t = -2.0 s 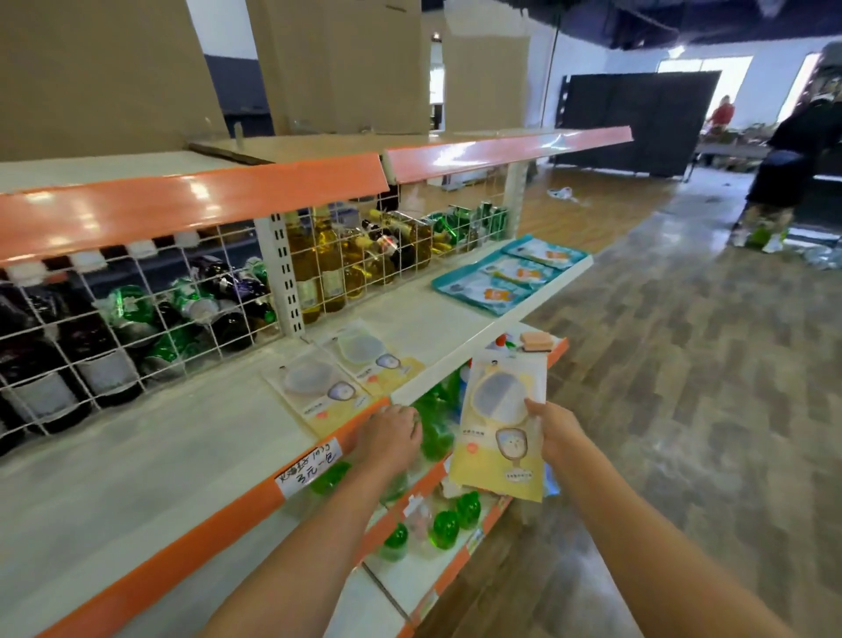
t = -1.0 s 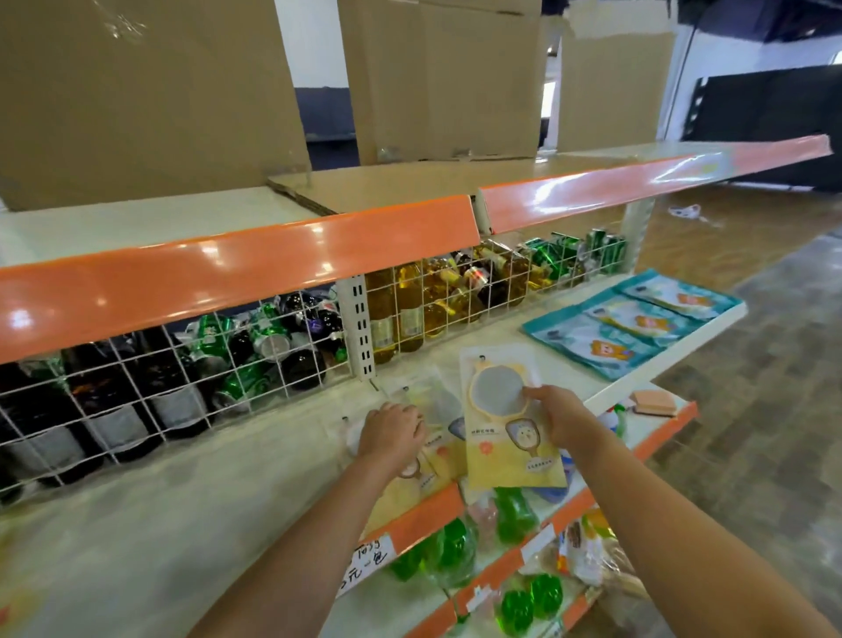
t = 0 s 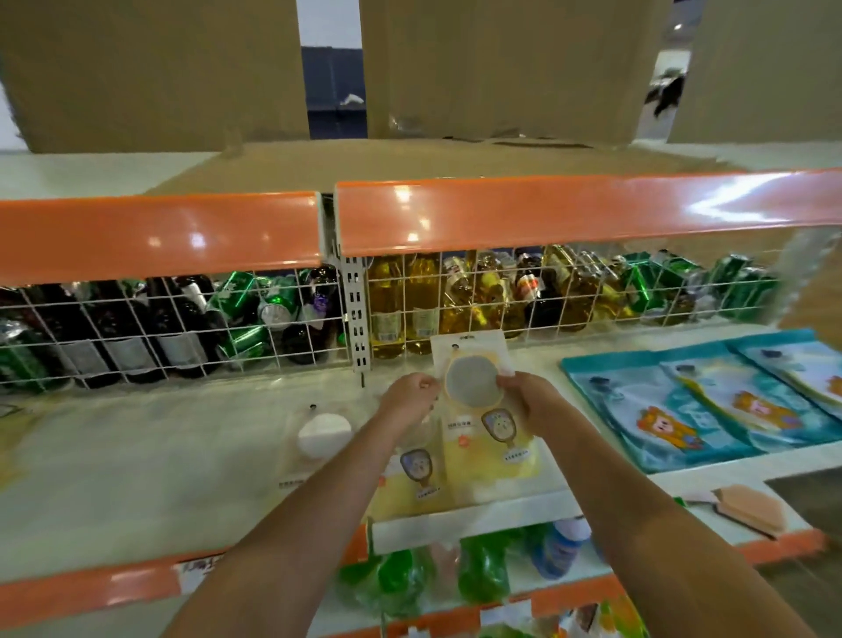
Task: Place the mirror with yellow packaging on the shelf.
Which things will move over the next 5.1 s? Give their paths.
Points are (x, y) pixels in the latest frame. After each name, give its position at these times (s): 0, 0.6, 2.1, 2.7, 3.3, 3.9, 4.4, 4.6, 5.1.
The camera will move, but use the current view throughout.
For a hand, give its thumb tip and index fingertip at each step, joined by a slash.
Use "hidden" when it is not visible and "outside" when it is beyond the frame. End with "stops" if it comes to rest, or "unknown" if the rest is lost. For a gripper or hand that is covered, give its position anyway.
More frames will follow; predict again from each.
mirror in yellow packaging: (483, 408) (476, 435) (474, 427) stops
mirror in yellow packaging: hidden hidden outside outside outside outside outside outside (26, 454)
left hand: (440, 377)/(439, 384) (446, 409)/(435, 416) (228, 430)/(212, 412) outside outside outside outside outside outside
right hand: (495, 383)/(494, 382) (523, 404)/(519, 394) (290, 411)/(286, 390) outside outside outside outside outside outside/(40, 435)

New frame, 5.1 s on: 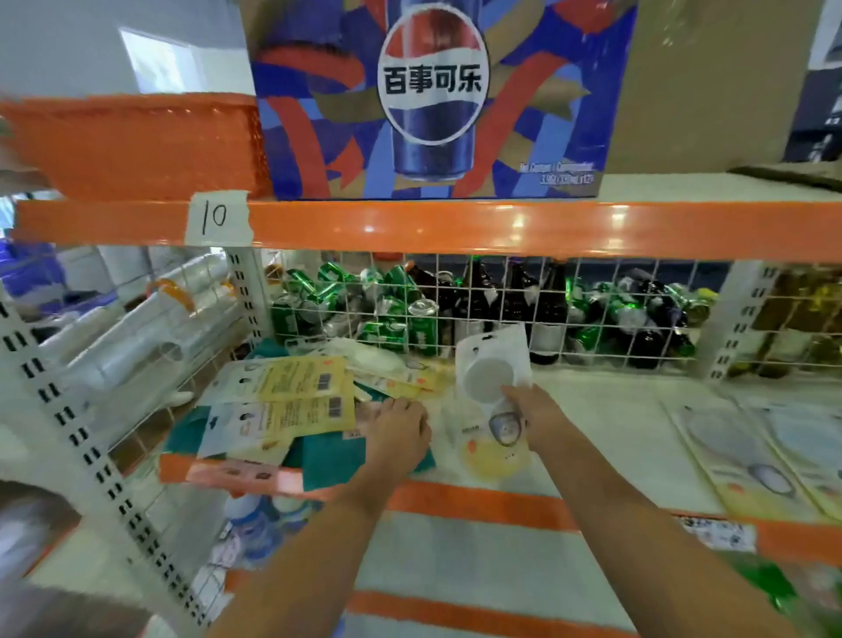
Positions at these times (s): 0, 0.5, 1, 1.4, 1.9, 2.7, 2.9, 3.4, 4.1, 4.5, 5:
mirror in yellow packaging: (495, 401) (678, 488) outside outside outside outside outside outside stops
left hand: (423, 413)/(422, 412) (577, 472)/(577, 463) outside/(817, 564) outside outside outside outside outside outside/(839, 430) outside/(824, 420) (735, 443)/(698, 427)
right hand: (498, 389)/(502, 389) (692, 470)/(695, 474) outside outside outside outside outside outside outside outside (793, 424)/(766, 408)

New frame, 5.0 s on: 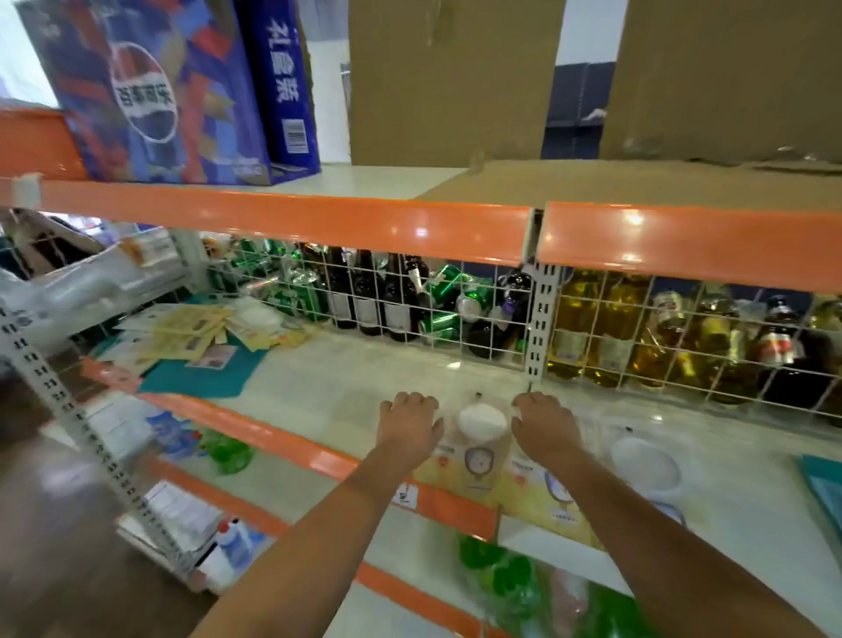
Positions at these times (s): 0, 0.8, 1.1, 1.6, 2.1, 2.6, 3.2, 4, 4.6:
mirror in yellow packaging: (178, 318) (178, 318) (178, 318) (178, 318) (173, 319) (166, 315) (188, 304) (316, 395) (454, 460)
left hand: (440, 416)/(433, 401) (191, 403)/(187, 398) (149, 374)/(144, 371) (142, 346)/(138, 346) (133, 337)/(137, 338) (133, 339)/(138, 336) (159, 340)/(167, 333) (262, 392)/(277, 380) (406, 410)/(422, 398)
right hand: (518, 413)/(515, 397) (258, 382)/(262, 372) (202, 344)/(208, 342) (172, 329)/(174, 311) (166, 327)/(172, 322) (165, 316)/(170, 313) (205, 304)/(202, 310) (330, 394)/(345, 401) (468, 468)/(484, 476)

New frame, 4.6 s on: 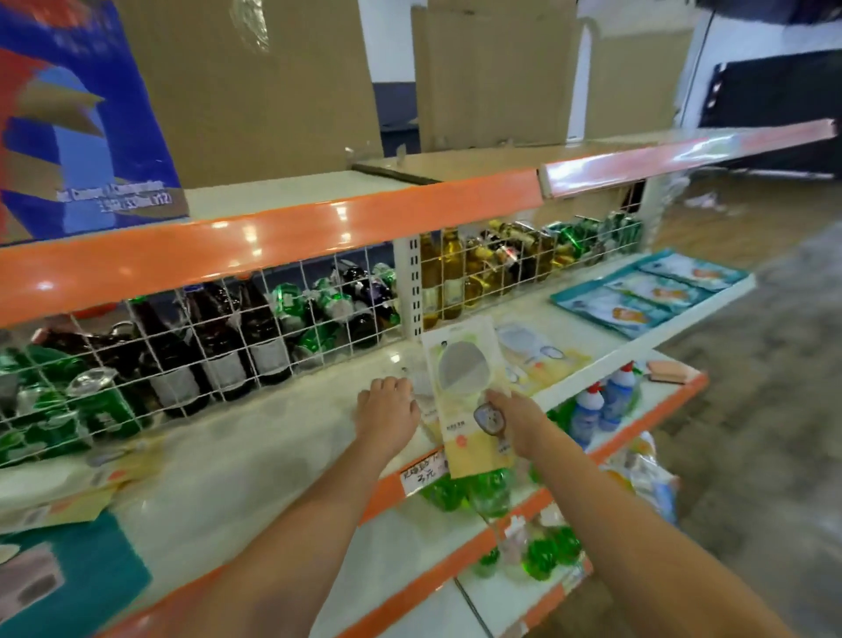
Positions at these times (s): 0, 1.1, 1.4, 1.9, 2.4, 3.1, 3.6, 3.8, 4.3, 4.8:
mirror in yellow packaging: (472, 397) (588, 369) (565, 366) (500, 364) (491, 371) stops
left hand: (414, 393)/(407, 381) (552, 338)/(550, 345) (527, 335)/(525, 336) (463, 340)/(465, 344) (453, 352)/(442, 357) (441, 356)/(424, 359) (354, 420)/(336, 417) (278, 490)/(251, 484) outside outside
right hand: (486, 393)/(486, 396) (608, 364)/(600, 366) (577, 357)/(573, 366) (549, 327)/(539, 330) (522, 321)/(509, 325) (489, 331)/(477, 331) (375, 398)/(354, 389) (307, 452)/(285, 441) (105, 595)/(80, 581) outside

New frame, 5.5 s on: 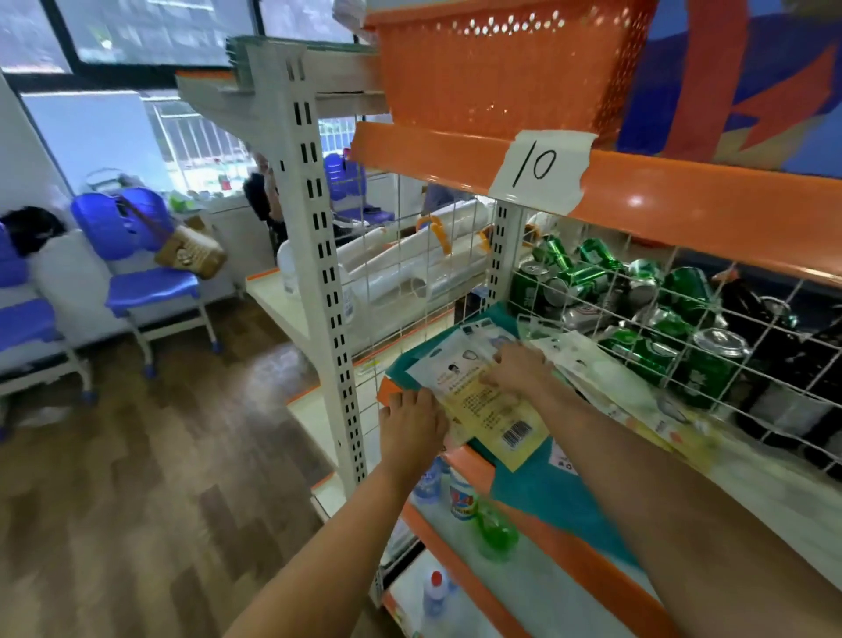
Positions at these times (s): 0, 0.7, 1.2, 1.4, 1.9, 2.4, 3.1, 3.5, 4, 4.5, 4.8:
mirror in yellow packaging: (479, 397) (512, 420) (606, 559) outside outside outside outside outside outside hidden hidden
left hand: (442, 404)/(427, 408) (450, 400)/(440, 389) (517, 496)/(516, 473) (549, 598)/(541, 566) outside outside outside outside outside unknown
right hand: (478, 379)/(492, 339) (519, 395)/(527, 388) (627, 548)/(635, 535) outside outside outside outside outside unknown

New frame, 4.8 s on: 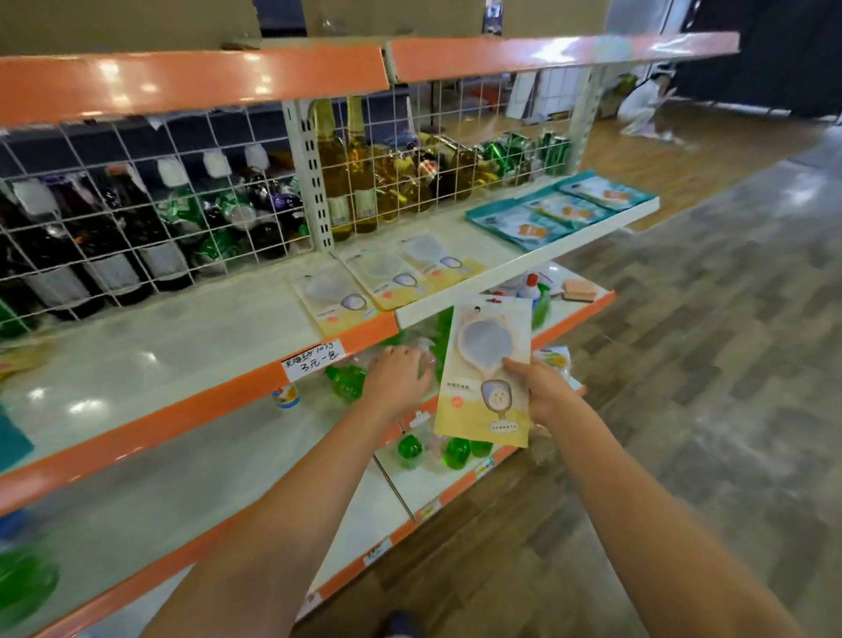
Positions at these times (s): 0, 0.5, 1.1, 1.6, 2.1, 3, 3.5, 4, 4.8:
mirror in yellow packaging: (485, 371) (432, 286) (359, 262) (333, 293) (337, 294) (337, 294) hidden hidden hidden
left hand: (427, 362)/(419, 351) (390, 267)/(391, 273) (336, 249)/(334, 255) (306, 288)/(310, 299) (307, 294)/(286, 297) (97, 394)/(62, 394) outside outside outside
right hand: (499, 363)/(497, 354) (442, 279)/(443, 272) (369, 253)/(368, 253) (384, 252)/(374, 248) (377, 262)/(368, 253) (162, 349)/(141, 345) outside outside outside

